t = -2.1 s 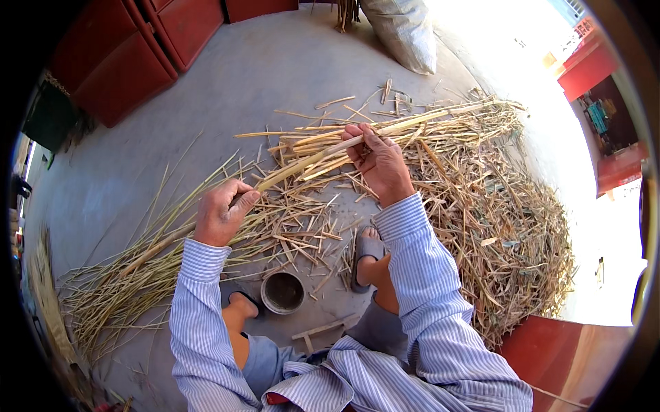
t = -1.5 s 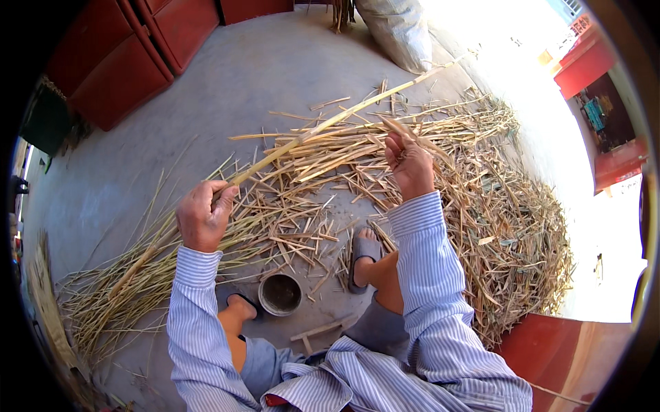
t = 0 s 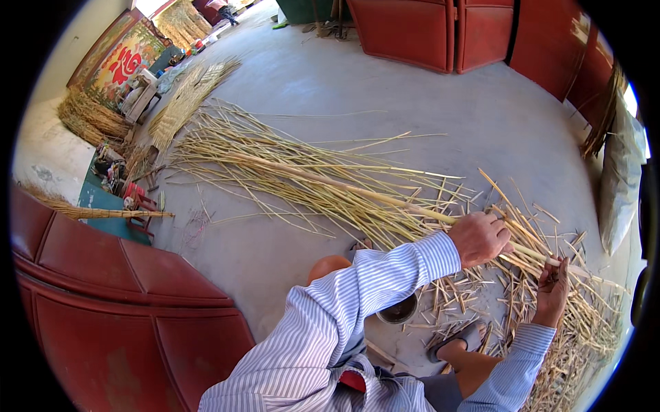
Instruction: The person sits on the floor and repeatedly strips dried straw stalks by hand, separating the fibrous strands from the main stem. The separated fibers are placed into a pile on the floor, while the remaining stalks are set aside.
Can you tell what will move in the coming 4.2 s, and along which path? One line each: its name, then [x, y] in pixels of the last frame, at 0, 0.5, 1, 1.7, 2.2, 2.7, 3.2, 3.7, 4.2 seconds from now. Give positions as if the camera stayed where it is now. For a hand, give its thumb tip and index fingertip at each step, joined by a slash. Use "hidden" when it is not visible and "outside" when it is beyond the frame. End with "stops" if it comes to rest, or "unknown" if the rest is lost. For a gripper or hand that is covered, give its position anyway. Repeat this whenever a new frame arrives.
long dried straw stalk: [433, 215] [469, 205] [512, 223] [511, 238] [511, 234] [509, 235] [507, 226] [509, 236] [518, 241]
left hand: [509, 249]/[497, 236] [455, 196]/[439, 201] [492, 225]/[480, 219] [480, 226]/[468, 215] [492, 232]/[482, 222] [493, 234]/[479, 225] [468, 213]/[456, 202] [491, 231]/[478, 222] [504, 241]/[489, 232]
right hand: [568, 259]/[561, 255] [598, 271]/[596, 260] [586, 272]/[578, 262] [581, 261]/[575, 259] [572, 257]/[565, 254] [558, 248]/[554, 244] [583, 265]/[576, 266] [583, 269]/[579, 267] [566, 253]/[562, 250]

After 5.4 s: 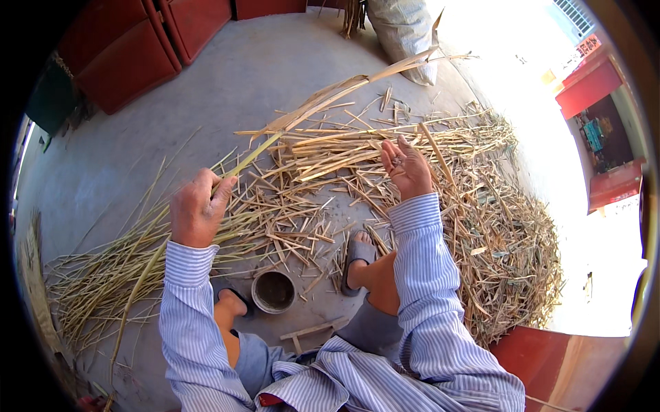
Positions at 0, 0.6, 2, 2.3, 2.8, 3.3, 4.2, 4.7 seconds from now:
long dried straw stalk: [251, 158] [274, 180] [279, 181] [282, 171] [282, 170] [294, 173] [287, 162] [282, 169]
left hand: [232, 181]/[212, 189] [248, 208]/[241, 204] [255, 199]/[247, 191] [248, 190]/[245, 190] [250, 194]/[242, 195] [262, 194]/[250, 197] [210, 204]/[202, 216] [234, 197]/[226, 201]
right hand: [396, 133]/[387, 136] [331, 137]/[324, 139] [359, 132]/[346, 141] [357, 130]/[344, 139] [372, 127]/[357, 134] [354, 135]/[344, 137] [382, 123]/[376, 117] [387, 118]/[379, 121]

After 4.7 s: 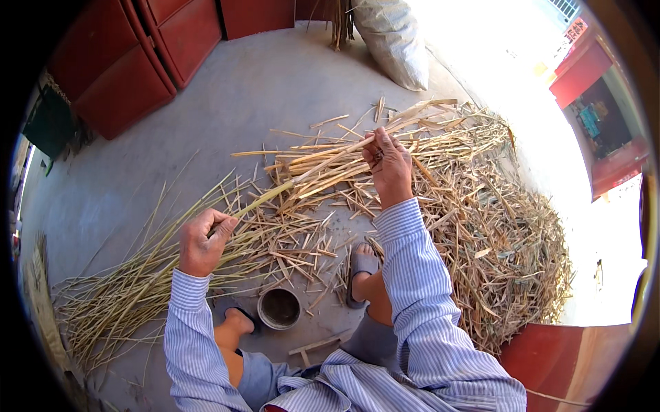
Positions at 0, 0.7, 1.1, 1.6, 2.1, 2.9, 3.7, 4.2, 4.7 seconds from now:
long dried straw stalk: [278, 190] [288, 198] [293, 186] [292, 188] [303, 193] [299, 187] [307, 194] [311, 202] [315, 198]
left hand: [234, 219]/[227, 223] [242, 227]/[229, 230] [260, 214]/[250, 215] [255, 217]/[244, 220] [257, 229]/[244, 229] [233, 233]/[219, 237] [220, 251]/[207, 255] [228, 255]/[220, 257] [229, 256]/[217, 256]
right hand: [379, 132]/[372, 135] [382, 132]/[377, 141] [361, 140]/[355, 147] [346, 150]/[338, 151] [370, 145]/[366, 154] [379, 144]/[372, 145] [412, 149]/[401, 146] [410, 149]/[405, 156] [448, 166]/[434, 172]

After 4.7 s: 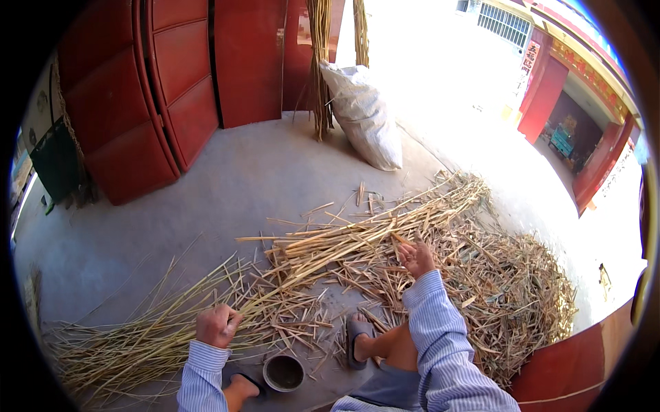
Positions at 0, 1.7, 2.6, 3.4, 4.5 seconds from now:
long dried straw stalk: hidden hidden [334, 253] [312, 258] [268, 267]
left hand: [241, 316]/[230, 316] [236, 326]/[227, 322] [263, 342]/[256, 330] [253, 303]/[247, 293] [232, 272]/[222, 269]
right hand: [419, 232]/[409, 239] [224, 284]/[227, 288] [314, 263]/[320, 263] [268, 283]/[269, 282] [283, 249]/[286, 258]

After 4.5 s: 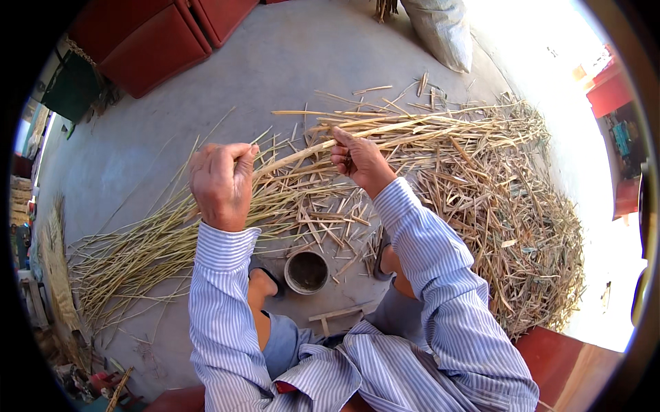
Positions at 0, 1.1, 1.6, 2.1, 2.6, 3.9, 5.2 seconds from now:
long dried straw stalk: [315, 149] [321, 133] [323, 150] [330, 150] [323, 152] [316, 155] [307, 164]
left hand: [264, 154]/[250, 150] [287, 150]/[278, 147] [312, 155]/[306, 153] [315, 161]/[307, 155] [309, 161]/[299, 162] [303, 169]/[294, 167] [288, 178]/[280, 176]
right hand: [336, 128]/[337, 139] [359, 118]/[348, 121] [357, 122]/[348, 130] [358, 128]/[346, 132] [365, 126]/[355, 129] [351, 130]/[341, 133] [352, 130]/[340, 132]

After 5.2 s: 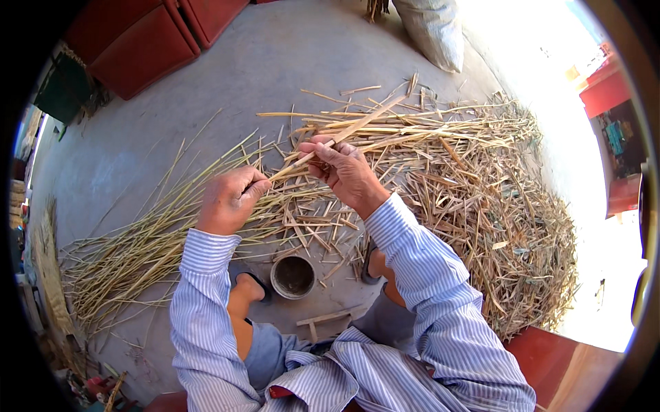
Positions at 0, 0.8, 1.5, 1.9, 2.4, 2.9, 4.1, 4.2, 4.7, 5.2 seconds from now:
long dried straw stalk: [286, 170] [297, 170] [289, 180] [267, 182] [288, 175] [290, 187] [297, 171] [295, 171] [284, 175] [279, 185]
left hand: [266, 185]/[258, 183] [289, 180]/[276, 181] [279, 190]/[266, 195] [237, 225]/[228, 222] [266, 198]/[267, 203] [281, 205]/[274, 205] [283, 189]/[274, 187] [283, 188]/[274, 186] [279, 187]/[268, 186] [272, 193]/[265, 200]
right hand: [332, 133]/[320, 136] [316, 151]/[308, 155] [307, 155]/[303, 159] [343, 132]/[340, 138] [344, 128]/[339, 133] [334, 142]/[330, 145] [347, 134]/[339, 129] [318, 150]/[312, 148] [294, 158]/[294, 165] [294, 175]/[287, 170]

